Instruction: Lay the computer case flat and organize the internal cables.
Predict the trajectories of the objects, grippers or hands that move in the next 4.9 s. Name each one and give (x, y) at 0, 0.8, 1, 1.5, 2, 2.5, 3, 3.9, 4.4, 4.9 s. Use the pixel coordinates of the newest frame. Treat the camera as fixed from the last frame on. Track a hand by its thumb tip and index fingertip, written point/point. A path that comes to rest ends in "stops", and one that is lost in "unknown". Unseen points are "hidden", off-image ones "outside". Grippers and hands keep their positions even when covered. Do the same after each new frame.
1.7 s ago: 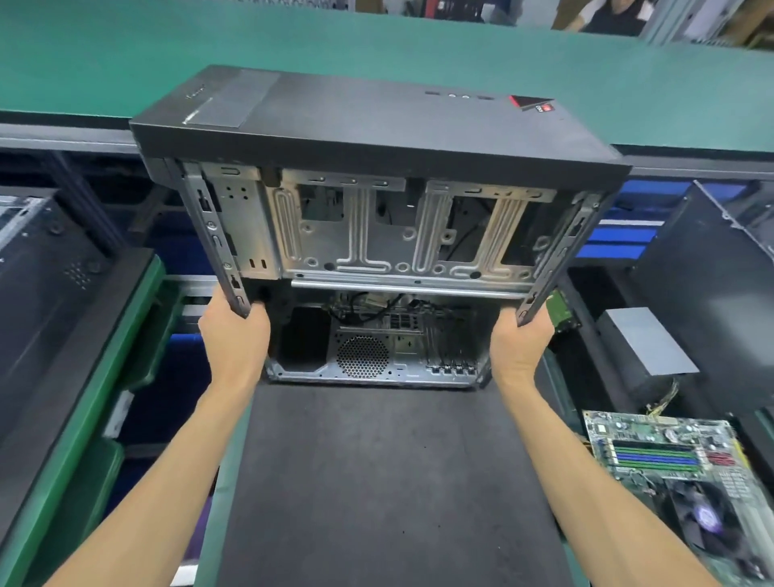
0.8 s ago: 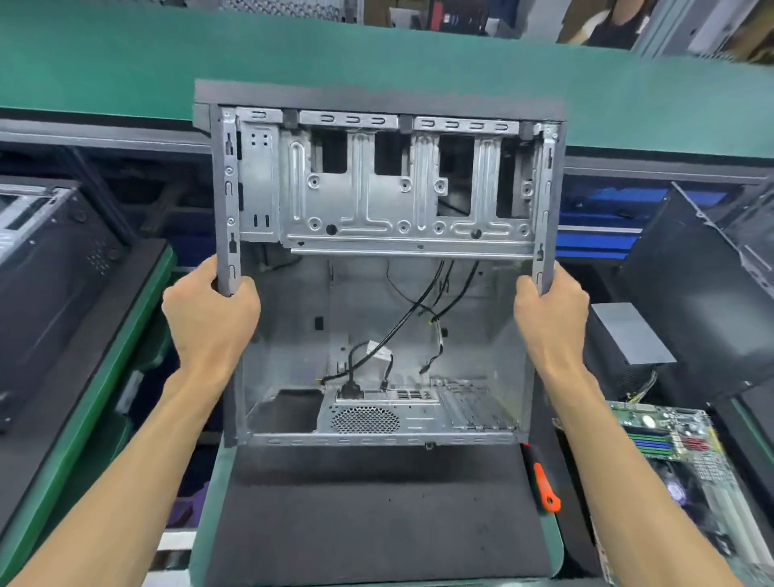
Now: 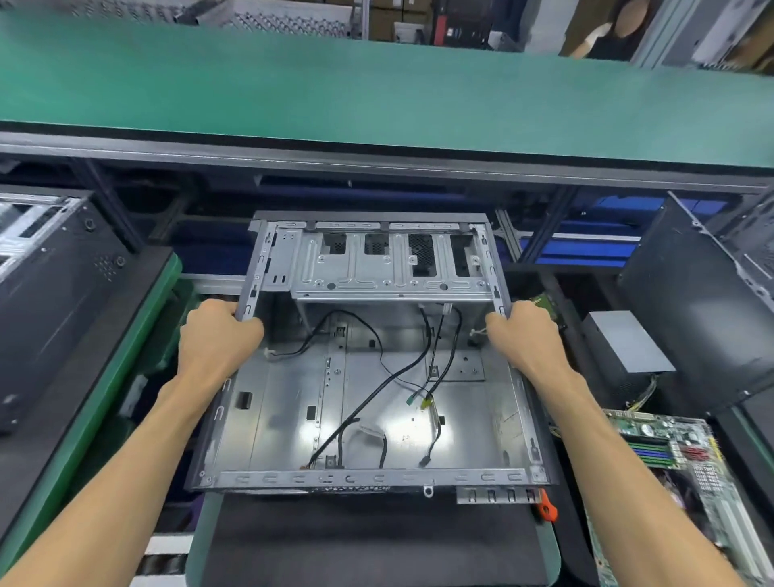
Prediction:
open computer case: (375, 357) (369, 357) (372, 352) (372, 342) stops
bundle of black cables with colored connectors: (417, 367) (417, 367) (417, 367) (417, 367) (417, 367) (417, 367) (411, 352) (385, 327) (390, 318) (380, 336)
left hand: (243, 329)/(240, 339) (255, 325)/(255, 337) (261, 319)/(259, 330) (268, 307)/(265, 320) (272, 300)/(267, 310) (294, 276)/(277, 268) (390, 406)/(381, 378) (389, 330)/(383, 320) (364, 298)/(353, 325) (360, 292)/(332, 317)
right hand: (498, 317)/(506, 333) (483, 321)/(490, 336) (486, 319)/(493, 330) (484, 310)/(489, 323) (474, 302)/(484, 316) (472, 285)/(491, 260) (422, 352)/(406, 339) (406, 318)/(392, 308) (432, 301)/(422, 297) (407, 358)/(392, 334)

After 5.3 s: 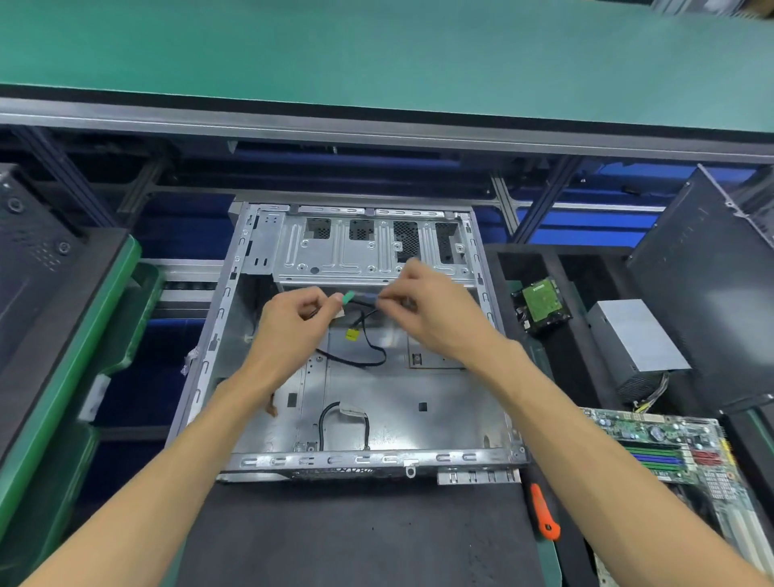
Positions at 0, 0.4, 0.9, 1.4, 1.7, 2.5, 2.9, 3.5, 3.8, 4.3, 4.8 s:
bundle of black cables with colored connectors: (360, 315) (371, 321) (379, 332) (377, 363) (369, 343) (394, 335) (394, 313) (408, 305) (440, 285) (409, 306) (387, 335)
left hand: (338, 294)/(325, 327) (365, 313)/(356, 330) (357, 330)/(327, 388) (318, 387)/(284, 381) (346, 342)/(305, 353) (397, 218)/(387, 250) (432, 230)/(419, 267) (379, 359)/(370, 383) (444, 348)/(456, 354) (438, 342)/(439, 345) (353, 286)/(345, 302)
right hand: (378, 301)/(380, 301) (384, 312)/(379, 297) (405, 303)/(398, 319) (404, 349)/(400, 342) (374, 358)/(373, 339) (391, 306)/(400, 318) (406, 303)/(413, 305) (449, 307)/(435, 306) (445, 288)/(429, 316) (433, 307)/(414, 308) (392, 317)/(388, 331)

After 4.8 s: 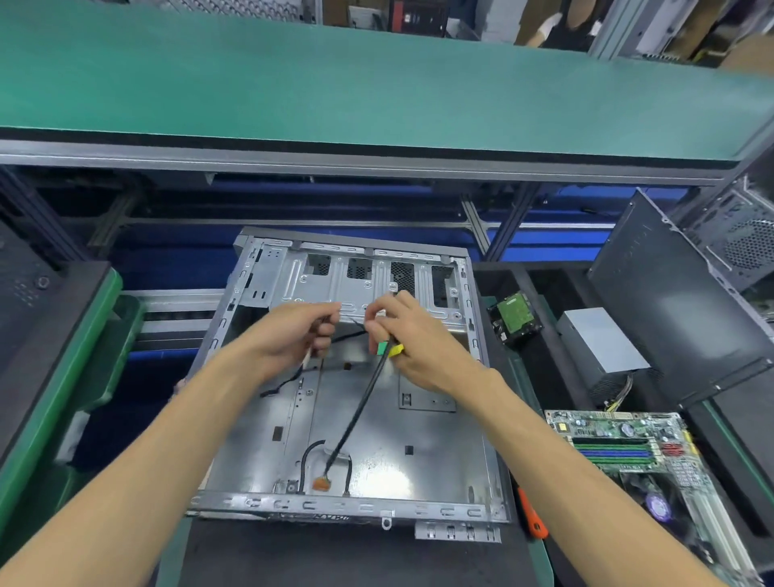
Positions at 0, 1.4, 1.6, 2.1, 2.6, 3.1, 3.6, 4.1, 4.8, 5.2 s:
bundle of black cables with colored connectors: (377, 351) (394, 319) (386, 329) (385, 339) (393, 355) (390, 333) (403, 312) (409, 317) (406, 289) (409, 292)
left hand: (342, 307)/(336, 322) (402, 346)/(411, 348) (400, 348)/(402, 352) (402, 346)/(394, 360) (412, 367)/(423, 373) (395, 368)/(403, 362) (411, 339)/(420, 348) (410, 349)/(414, 350) (402, 331)/(384, 351) (379, 302)/(363, 315)
right hand: (381, 333)/(378, 347) (407, 308)/(402, 328) (397, 308)/(394, 321) (392, 311)/(397, 330) (389, 327)/(386, 321) (394, 304)/(393, 329) (411, 299)/(406, 313) (414, 308)/(405, 325) (398, 300)/(399, 312) (408, 288)/(416, 310)

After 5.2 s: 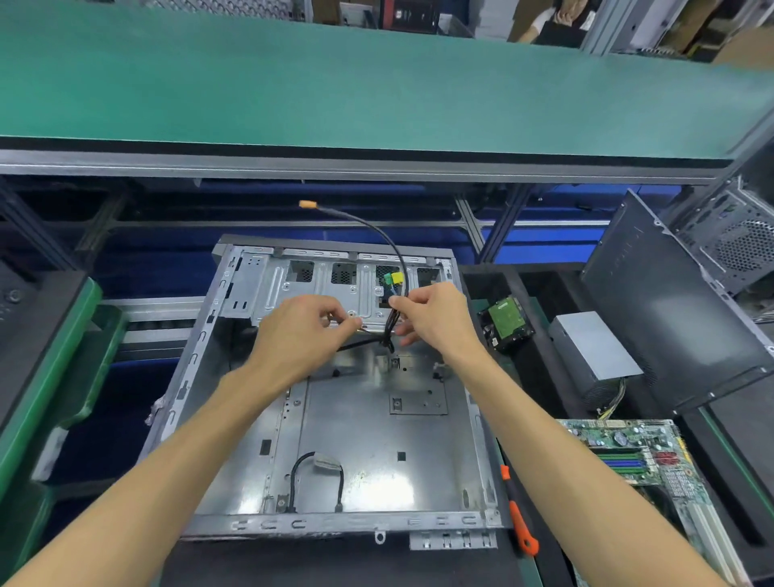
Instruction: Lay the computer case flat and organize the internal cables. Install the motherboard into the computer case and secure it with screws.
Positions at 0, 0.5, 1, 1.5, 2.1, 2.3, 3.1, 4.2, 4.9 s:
green motherboard with fan: (656, 484) (656, 484) (656, 484) (656, 484) (656, 484) (656, 484) (656, 484) (689, 544) outside
left hand: (360, 315)/(344, 329) (359, 307)/(350, 313) (359, 309)/(349, 314) (352, 305)/(344, 305) (328, 286)/(322, 278) (351, 281)/(350, 281) (656, 409)/(645, 418) (673, 527)/(552, 504) (721, 517)/(543, 505)
right hand: (392, 299)/(399, 322) (402, 287)/(406, 282) (393, 290)/(390, 297) (399, 272)/(393, 284) (398, 269)/(390, 276) (428, 282)/(423, 289) (687, 402)/(682, 409) (725, 495)/(755, 536) (748, 510)/outside

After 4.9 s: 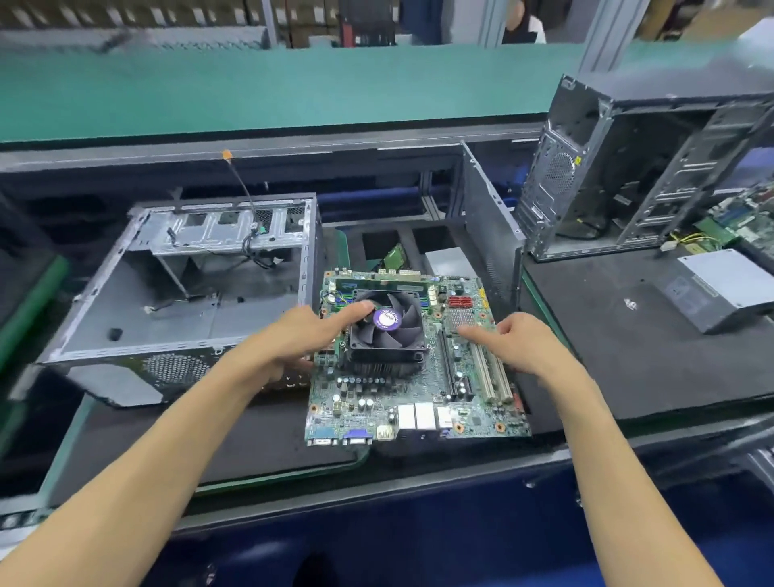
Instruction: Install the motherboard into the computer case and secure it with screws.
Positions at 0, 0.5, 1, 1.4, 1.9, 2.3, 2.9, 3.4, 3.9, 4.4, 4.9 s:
green motherboard with fan: (411, 357) (231, 317) (175, 309) (185, 314) (209, 321) (216, 320) (237, 318) (246, 319) (250, 311) (243, 302) (244, 304)
left hand: (374, 301)/(319, 341) (174, 254)/(173, 298) (141, 263)/(145, 300) (159, 275)/(156, 305) (189, 286)/(183, 314) (200, 281)/(200, 308) (210, 293)/(201, 306) (220, 297)/(211, 306) (226, 286)/(206, 303) (207, 359)/(196, 364) (193, 371)/(192, 350)
right hand: (453, 327)/(512, 339) (305, 280)/(348, 287) (244, 273)/(275, 277) (235, 291)/(263, 302) (245, 306)/(273, 308) (257, 308)/(280, 310) (280, 306)/(307, 294) (285, 305)/(314, 283) (284, 302)/(301, 299) (229, 305)/(261, 285) (238, 316)/(254, 270)

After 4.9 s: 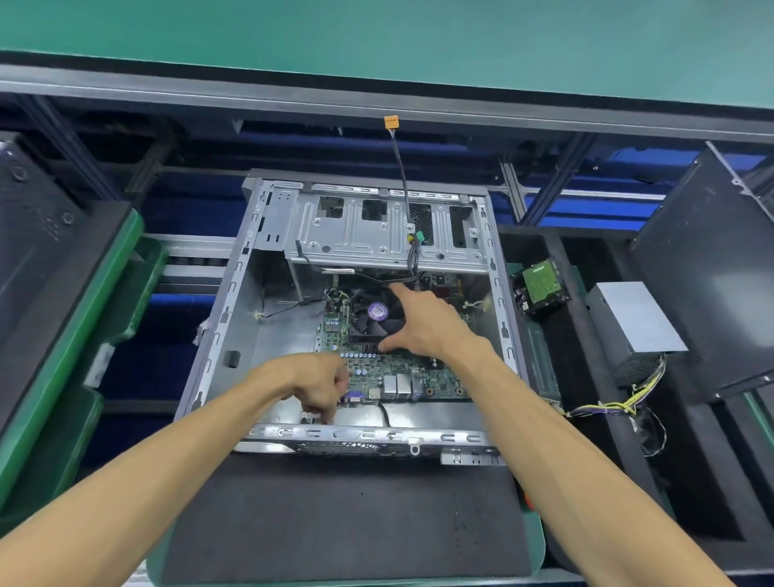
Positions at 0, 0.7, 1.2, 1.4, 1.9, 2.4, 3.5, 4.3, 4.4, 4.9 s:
short black cable with white tag: (382, 413) (382, 413) (361, 408) (363, 403) (349, 383) (341, 387) (321, 383) (308, 388) (308, 384) (301, 386)
left hand: (324, 418)/(329, 396) (376, 421)/(383, 406) (373, 391)/(362, 397) (371, 380)/(360, 389) (371, 357)/(367, 376) (382, 361)/(386, 370) (360, 348)/(362, 356) (334, 345)/(325, 358) (334, 346)/(334, 352) (323, 340)/(337, 350)

